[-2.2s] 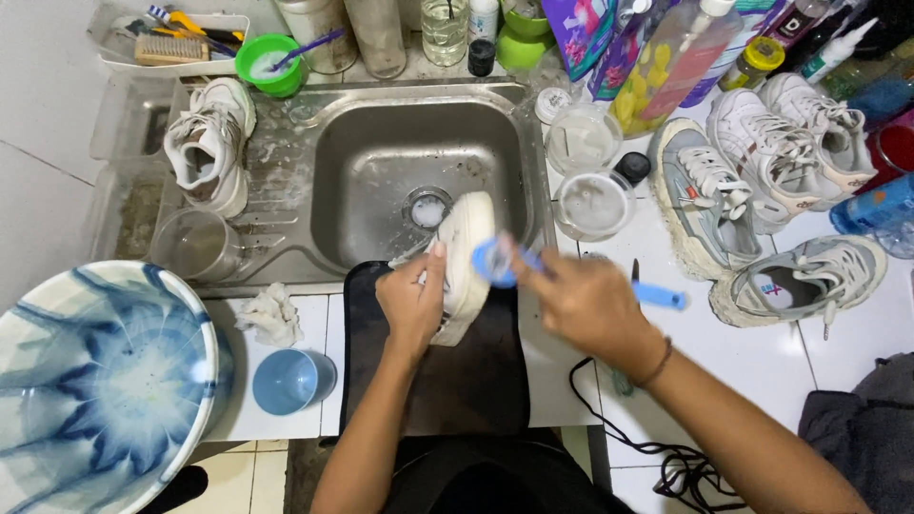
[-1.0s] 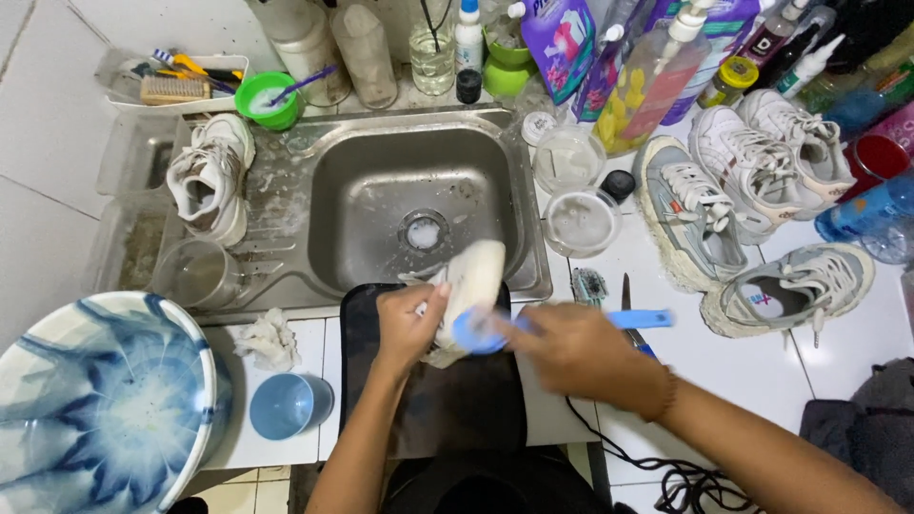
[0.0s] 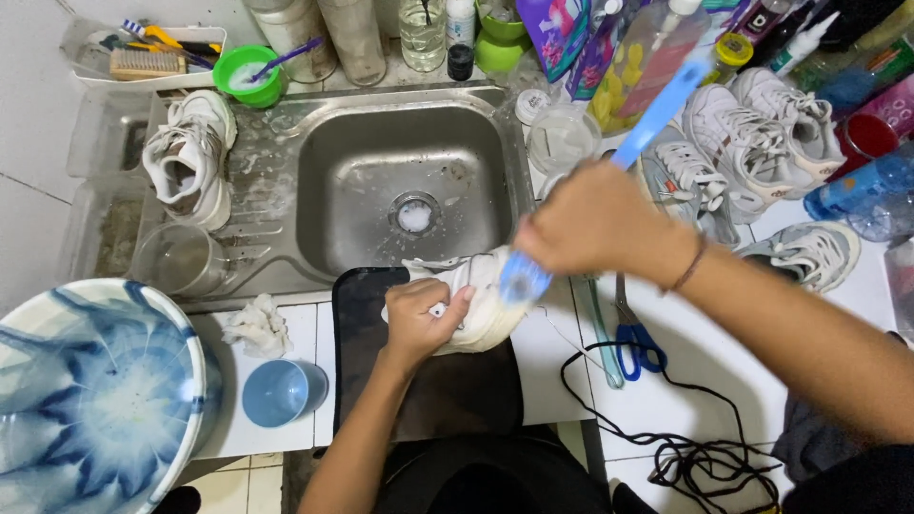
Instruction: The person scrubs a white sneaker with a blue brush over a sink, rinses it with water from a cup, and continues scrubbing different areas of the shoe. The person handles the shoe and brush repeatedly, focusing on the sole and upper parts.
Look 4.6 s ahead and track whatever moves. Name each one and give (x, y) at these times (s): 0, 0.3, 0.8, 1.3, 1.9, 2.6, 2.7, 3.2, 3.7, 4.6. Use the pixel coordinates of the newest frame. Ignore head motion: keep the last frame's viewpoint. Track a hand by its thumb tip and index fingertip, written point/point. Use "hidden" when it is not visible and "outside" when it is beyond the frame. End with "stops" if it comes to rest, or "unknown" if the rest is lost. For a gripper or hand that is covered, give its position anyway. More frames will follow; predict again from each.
white sneaker with brown stripes: (477, 300) (473, 306) (454, 304) (441, 305) (425, 285) (440, 330) (423, 325) (447, 341) (415, 308) (399, 323)
blue long-handled brush: (607, 174) (591, 164) (547, 206) (550, 205) (541, 234) (520, 220) (494, 244) (529, 227) (519, 232) (535, 279)
left hand: (470, 288)/(440, 315) (467, 291)/(437, 318) (469, 297)/(439, 322) (423, 295)/(403, 328) (397, 272)/(396, 312) (424, 325)/(395, 349) (423, 325)/(394, 347) (430, 337)/(400, 353) (401, 292)/(384, 332) (376, 296)/(372, 330)
right hand: (524, 224)/(571, 246) (511, 221)/(559, 235) (475, 285)/(521, 290) (488, 214)/(523, 239) (485, 220)/(497, 256) (472, 247)/(517, 258) (436, 284)/(492, 294) (476, 257)/(530, 259) (443, 269)/(476, 281) (493, 247)/(512, 294)

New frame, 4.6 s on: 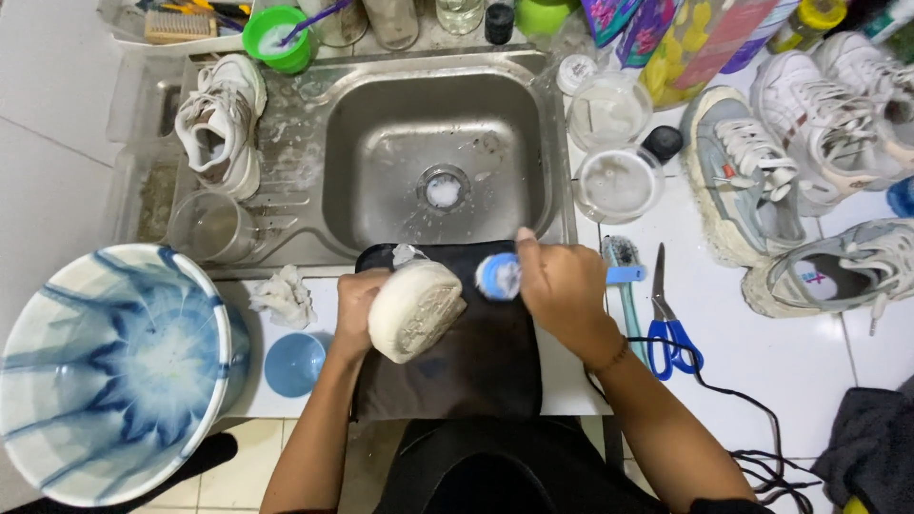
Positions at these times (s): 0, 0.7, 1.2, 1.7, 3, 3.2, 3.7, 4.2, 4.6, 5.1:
white sneaker with brown stripes: (417, 307) (386, 327) (394, 342) (396, 348) (393, 286) (334, 225) (123, 184) outside (12, 194) (309, 153)
blue long-handled brush: (561, 276) (494, 300) (500, 313) (493, 327) (565, 325) (530, 320) (513, 316) stops
light blue plastic cup: (297, 364) (297, 364) (297, 364) (297, 364) (297, 364) (297, 364) (291, 366) (224, 352) (161, 339) (406, 155)
left hand: (395, 279)/(390, 312) (392, 302)/(370, 328) (376, 323)/(354, 349) (399, 319)/(370, 349) (361, 261)/(360, 294) (277, 217)/(299, 243) (41, 212)/(77, 247) outside outside (250, 127)/(245, 178)
right hand: (518, 235)/(536, 285) (431, 297)/(466, 315) (454, 313)/(485, 328) (432, 332)/(463, 348) (513, 294)/(532, 327) (483, 303)/(493, 312) (280, 407)/(299, 323) (166, 376)/(150, 394) (158, 387)/(139, 292) (412, 232)/(381, 82)

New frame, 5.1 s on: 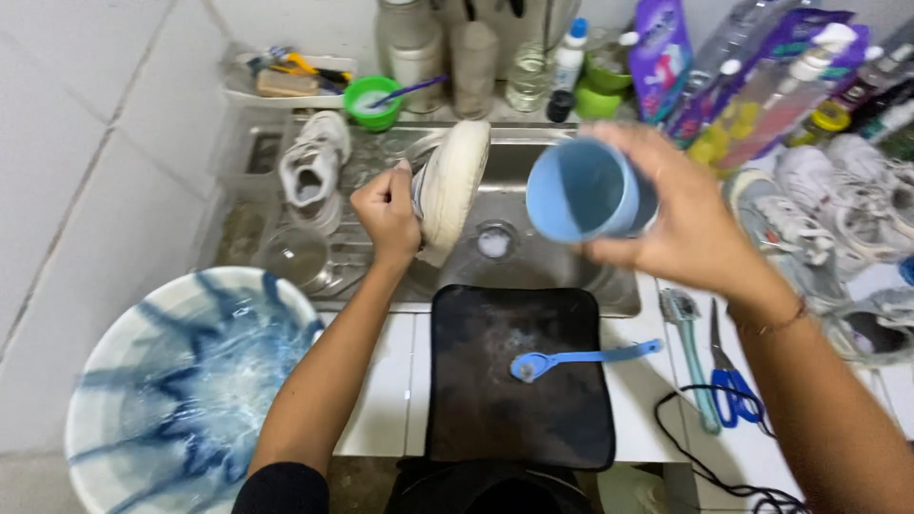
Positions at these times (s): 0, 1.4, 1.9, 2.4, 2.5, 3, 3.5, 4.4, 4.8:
white sneaker with brown stripes: (448, 190) (520, 193) (514, 192) (508, 187) (507, 185) (509, 194) (491, 215) (428, 191) (424, 155)
light blue plastic cup: (590, 190) (624, 113) (607, 114) (584, 118) (581, 123) (615, 90) (585, 104) (567, 143) (624, 168)
left hand: (402, 164)/(390, 207) (482, 164)/(469, 204) (475, 159)/(462, 200) (473, 154)/(460, 190) (472, 153)/(461, 189) (482, 153)/(468, 186) (476, 168)/(454, 200) (457, 193)/(454, 197) (435, 218)/(430, 227)
right hand: (581, 255)/(582, 133) (623, 171)/(609, 60) (613, 170)/(594, 52) (593, 173)/(568, 59) (591, 176)/(565, 62) (619, 155)/(601, 20) (612, 156)/(577, 33) (606, 184)/(577, 77) (646, 210)/(629, 115)

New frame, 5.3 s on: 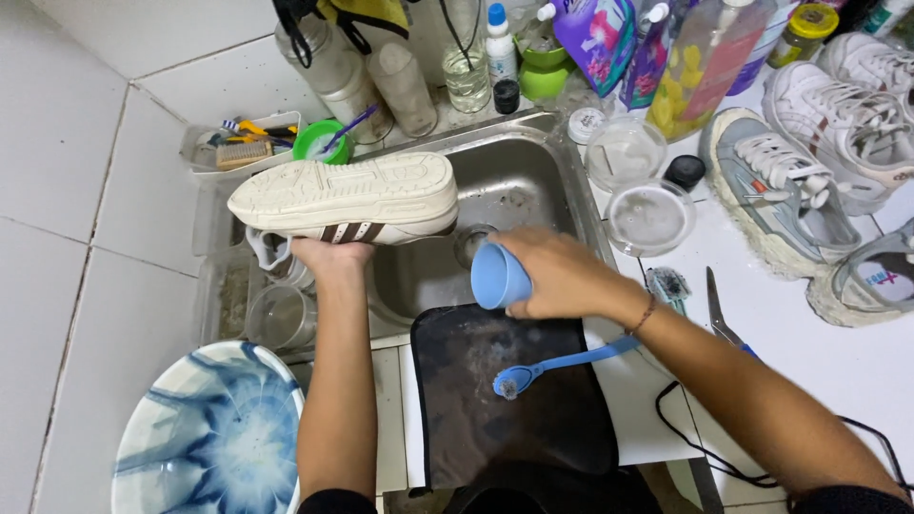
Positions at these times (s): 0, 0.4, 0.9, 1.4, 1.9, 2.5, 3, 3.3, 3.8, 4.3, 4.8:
white sneaker with brown stripes: (347, 200) (348, 213) (400, 287) (435, 324) (452, 249) (450, 267) (443, 281) (444, 281) (427, 323) (428, 339) (438, 330)
light blue plastic cup: (501, 276) (390, 410) (366, 429) stops
left hand: (368, 202)/(366, 219) (321, 218)/(321, 240) (346, 256)/(345, 297) (377, 292)/(375, 312) (414, 344)/(352, 308) (398, 376)/(364, 330) (398, 389)/(361, 336) (383, 376)/(374, 335) (446, 334)/(384, 325) (453, 342)/(405, 327) (466, 327)/(419, 310)
right hand: (512, 316)/(491, 239) (402, 444)/(385, 373) (408, 411)/(405, 413) (479, 284)/(416, 288) (469, 277)/(454, 236) (494, 282)/(459, 244) (504, 280)/(465, 254) (498, 279)/(449, 249) (471, 316)/(412, 324) (488, 358)/(463, 402) (524, 388)/(503, 368)

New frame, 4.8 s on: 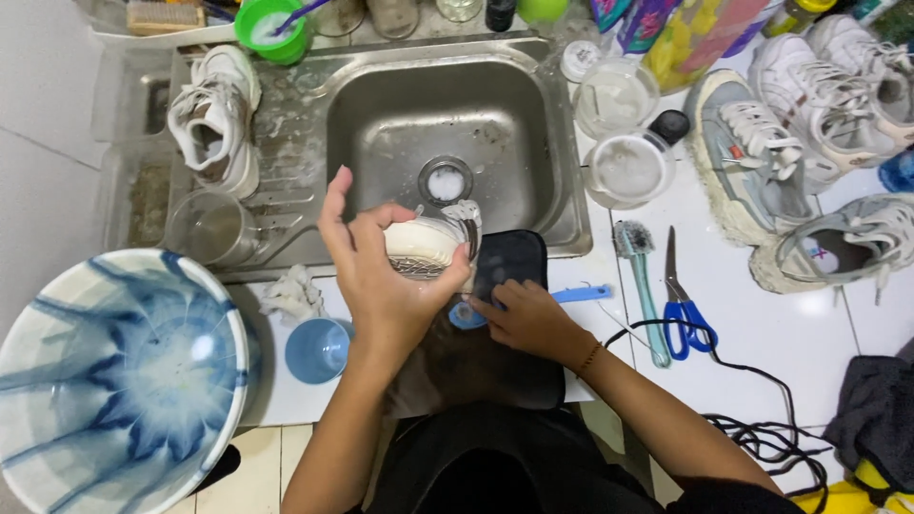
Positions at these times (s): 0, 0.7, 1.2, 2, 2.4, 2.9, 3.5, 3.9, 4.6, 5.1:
white sneaker with brown stripes: (428, 246) (441, 248) (456, 255) (452, 280) (486, 282) (492, 275) (489, 319) (482, 280) (485, 294) (482, 340)
blue long-handled brush: (534, 301) (702, 177) (729, 185) (715, 164) (610, 158) (596, 114) (549, 147) (609, 103) (573, 112) (493, 184)
left hand: (459, 246)/(410, 219) (473, 258)/(403, 225) (464, 293)/(412, 170) (451, 276)/(429, 206) (500, 282)/(484, 200) (507, 258)/(493, 203) (508, 274)/(493, 243) (495, 272)/(478, 212) (506, 270)/(476, 258) (489, 279)/(464, 264)
right hand: (488, 321)/(470, 301) (637, 183)/(629, 180) (668, 162)/(671, 139) (654, 127)/(649, 156) (522, 171)/(557, 208) (510, 172)/(562, 193) (467, 219)/(531, 234) (518, 145)/(567, 162) (484, 193)/(543, 204) (428, 272)/(480, 282)

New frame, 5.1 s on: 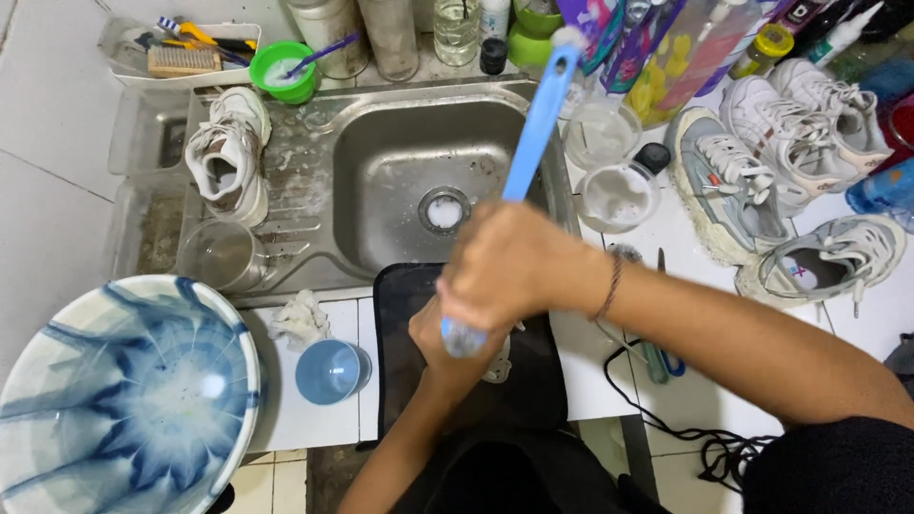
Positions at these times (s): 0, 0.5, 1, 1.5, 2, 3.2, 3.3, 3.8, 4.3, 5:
white sneaker with brown stripes: (494, 350) (473, 331) (436, 350) (425, 357) (424, 350) (453, 289) (454, 286) (452, 276) (430, 281) (438, 265)
blue long-handled brush: (513, 197) (542, 177) (519, 241) (502, 276) (503, 273) (545, 230) (568, 202) (522, 288) (452, 279) (445, 312)
left hand: (499, 292)/(476, 279) (479, 307)/(455, 281) (455, 356)/(424, 304) (437, 361)/(423, 303) (423, 348)/(410, 304) (423, 199)/(449, 195) (421, 199)/(445, 195) (420, 193)/(438, 195) (407, 198)/(420, 197) (387, 198)/(403, 201)
right hand: (446, 283)/(493, 293) (453, 247)/(506, 263) (456, 262)/(485, 273) (430, 297)/(453, 308) (437, 279)/(460, 296) (446, 247)/(463, 252) (473, 200)/(495, 219) (492, 206)/(492, 192) (430, 266)/(447, 206) (419, 297)/(446, 246)

